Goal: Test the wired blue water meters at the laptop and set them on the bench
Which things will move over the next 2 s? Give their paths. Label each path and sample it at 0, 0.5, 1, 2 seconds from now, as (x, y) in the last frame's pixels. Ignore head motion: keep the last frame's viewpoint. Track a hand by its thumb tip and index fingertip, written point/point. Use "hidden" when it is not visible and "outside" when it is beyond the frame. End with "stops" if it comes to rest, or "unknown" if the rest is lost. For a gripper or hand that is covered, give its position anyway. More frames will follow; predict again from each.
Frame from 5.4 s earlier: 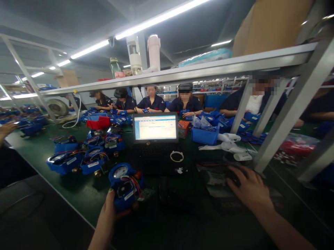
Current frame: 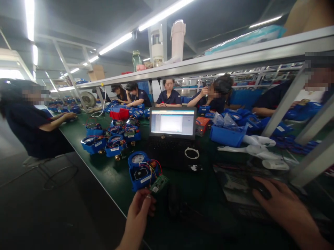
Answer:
left hand: (151, 194)/(150, 194) (151, 187)/(149, 192) (125, 189)/(121, 184) (137, 193)/(121, 181)

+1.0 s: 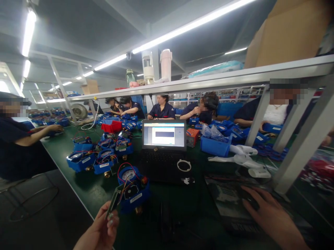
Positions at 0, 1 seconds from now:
left hand: (114, 212)/(110, 206) (127, 215)/(110, 202)

